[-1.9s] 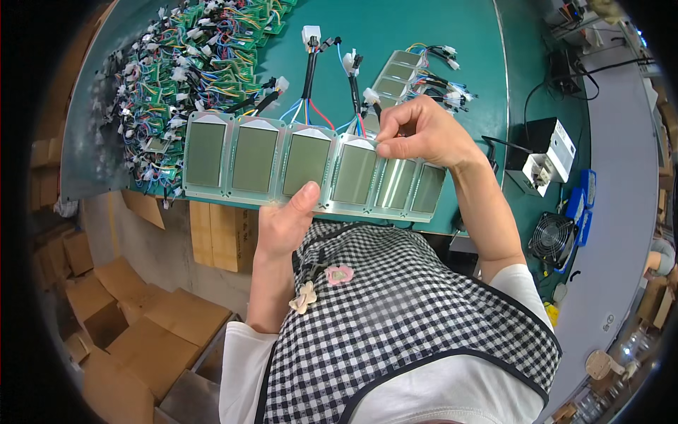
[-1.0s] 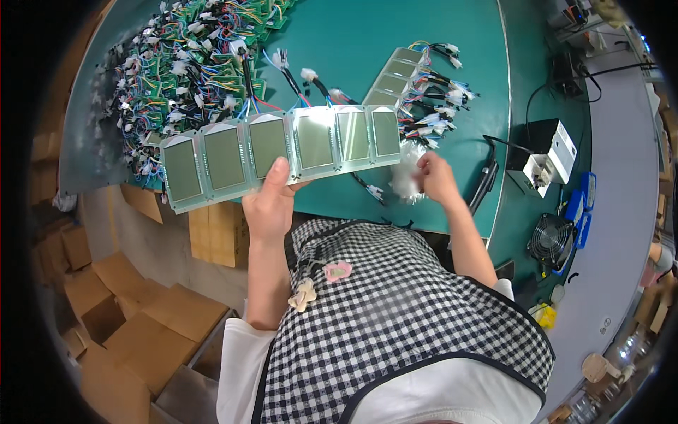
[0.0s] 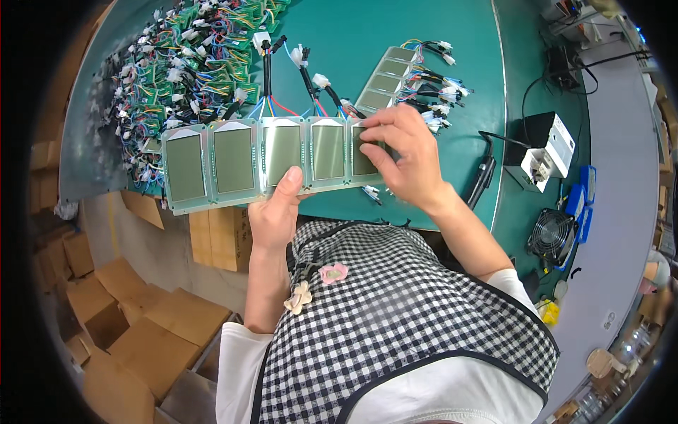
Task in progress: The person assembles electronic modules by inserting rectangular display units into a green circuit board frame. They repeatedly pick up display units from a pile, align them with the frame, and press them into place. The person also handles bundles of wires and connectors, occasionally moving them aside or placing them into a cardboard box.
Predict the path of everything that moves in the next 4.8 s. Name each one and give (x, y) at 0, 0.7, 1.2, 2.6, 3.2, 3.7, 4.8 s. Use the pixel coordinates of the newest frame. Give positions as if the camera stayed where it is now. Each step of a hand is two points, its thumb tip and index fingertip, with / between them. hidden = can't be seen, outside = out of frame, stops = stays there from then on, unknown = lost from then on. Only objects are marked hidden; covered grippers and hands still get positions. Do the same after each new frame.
green circuit board strip with six LCD displays and wires: (297, 155) (282, 149) (286, 144) (289, 134) (291, 131) (314, 133) (288, 136)
left hand: (288, 170)/(292, 141) (266, 163)/(270, 135) (267, 159)/(272, 128) (282, 145)/(285, 121) (279, 143)/(286, 123) (340, 148)/(340, 129) (302, 138)/(302, 125)
right hand: (369, 150)/(371, 140) (379, 151)/(384, 148) (426, 144)/(444, 111) (399, 135)/(404, 136) (414, 173)/(419, 170) (371, 134)/(370, 84) (413, 149)/(420, 145)

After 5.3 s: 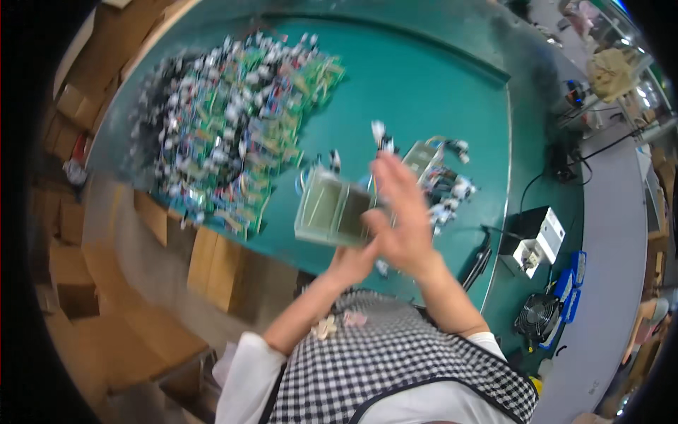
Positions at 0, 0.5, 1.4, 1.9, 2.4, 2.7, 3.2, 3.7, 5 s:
green circuit board strip with six LCD displays and wires: (355, 214) (381, 234) (368, 186) (442, 219) (387, 245) (373, 242) (361, 226) (355, 237) (355, 227)
left hand: (382, 238)/(374, 210) (379, 253)/(380, 224) (386, 215)/(385, 189) (350, 198)/(328, 158) (330, 230)/(330, 214) (332, 246)/(329, 227) (324, 224)/(316, 209) (348, 236)/(342, 221) (332, 233)/(324, 216)
right hand: (368, 215)/(375, 167) (333, 212)/(334, 190) (437, 247)/(441, 223) (474, 263)/(473, 228) (444, 254)/(447, 235) (430, 240)/(434, 225) (396, 233)/(398, 214) (358, 238)/(359, 224) (385, 222)/(389, 206)

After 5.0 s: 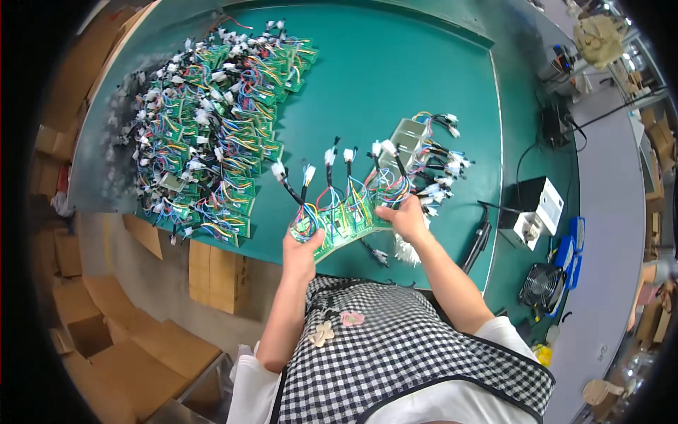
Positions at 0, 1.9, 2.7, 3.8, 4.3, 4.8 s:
green circuit board strip with six LCD displays and wires: (347, 220) (366, 202) (319, 175) (256, 89) (276, 76) hidden
left hand: (324, 231)/(313, 214) (329, 202)/(330, 193) (288, 167)/(295, 158) (256, 109)/(248, 98) (276, 92)/(270, 64) (266, 109)/(261, 91)
right hand: (378, 210)/(380, 193) (364, 222)/(363, 188) (310, 177)/(309, 155) (259, 87)/(248, 64) (405, 102)/(407, 94) (390, 166)/(424, 146)

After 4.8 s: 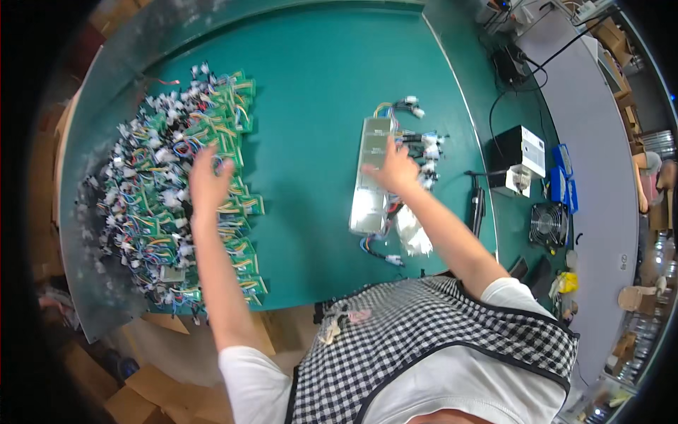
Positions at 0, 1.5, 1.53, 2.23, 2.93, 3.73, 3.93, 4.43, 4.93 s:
green circuit board strip with six LCD displays and wires: (372, 176) (356, 258) (357, 259) (343, 261) (357, 275) (338, 260) (346, 257) (361, 257) (357, 263)
left hand: (230, 165)/(216, 149) (393, 261)/(380, 239) (394, 262)/(381, 240) (347, 261)/(347, 236) (383, 271)/(371, 240) (344, 264)/(342, 238) (352, 263)/(350, 238) (369, 264)/(361, 237) (366, 269)/(356, 240)
right hand: (370, 171)/(395, 139) (369, 251)/(357, 240) (370, 251)/(359, 243) (434, 216)/(440, 202) (399, 243)/(398, 221) (420, 228)/(425, 223) (426, 217)/(436, 201) (408, 232)/(405, 217) (406, 228)/(408, 214)

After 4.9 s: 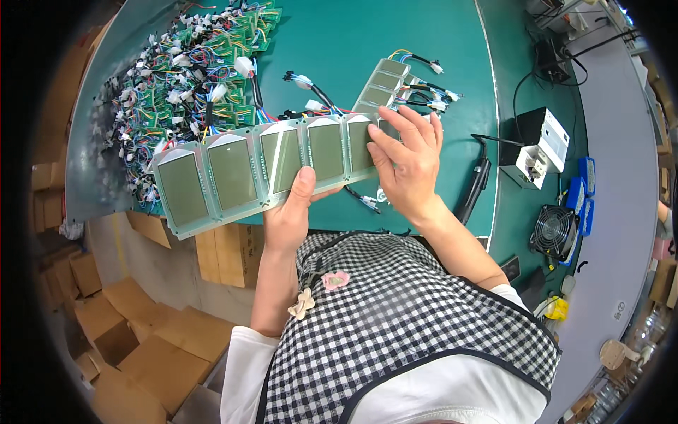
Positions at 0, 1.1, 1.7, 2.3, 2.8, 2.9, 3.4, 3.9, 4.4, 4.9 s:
green circuit board strip with six LCD displays and wires: (297, 159) (298, 165) (289, 164) (295, 174) (292, 174) (291, 174) (289, 177) (285, 178) (284, 182) (262, 169)
clear protective film piece: hidden hidden hidden hidden hidden hidden hidden hidden (367, 162) (388, 208)
left hand: (304, 168)/(307, 140) (298, 169)/(310, 148) (291, 171)/(299, 148) (280, 185)/(295, 152) (278, 183)/(287, 146) (278, 185)/(286, 148) (279, 186)/(286, 146) (272, 186)/(280, 149) (282, 195)/(281, 158) (263, 180)/(271, 152)
right hand: (372, 147)/(376, 130) (379, 186)/(383, 162) (371, 156)/(377, 146) (387, 163)/(381, 154) (383, 163)/(377, 154) (382, 165)/(376, 153) (384, 162)/(376, 149) (382, 164)/(375, 151) (366, 166)/(378, 148) (401, 202)/(403, 200)

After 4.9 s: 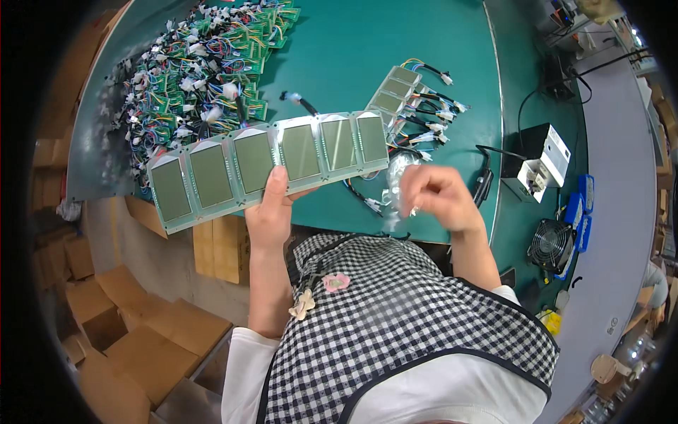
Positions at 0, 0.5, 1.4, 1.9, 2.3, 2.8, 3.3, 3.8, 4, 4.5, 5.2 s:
green circuit board strip with six LCD displays and wires: (275, 159) (293, 160) (275, 160) (329, 171) (329, 170) (327, 164) (323, 161) (332, 161) (339, 168) (339, 176) (332, 178)
left hand: (276, 170)/(285, 144) (287, 170)/(292, 141) (292, 167)/(296, 148) (358, 196)/(358, 171) (359, 191)/(354, 162) (360, 184)/(345, 151) (359, 193)/(354, 170) (365, 179)/(356, 156) (362, 182)/(356, 164) (369, 201)/(368, 187) (365, 199)/(367, 190)
right hand: (409, 202)/(410, 200) (392, 151)/(395, 116) (409, 177)/(423, 168) (316, 159)/(294, 125) (313, 165)/(305, 147) (298, 197)/(316, 170) (317, 196)/(328, 171) (321, 167)/(326, 152) (333, 147)/(335, 128) (340, 146)/(341, 142) (327, 153)/(330, 147)

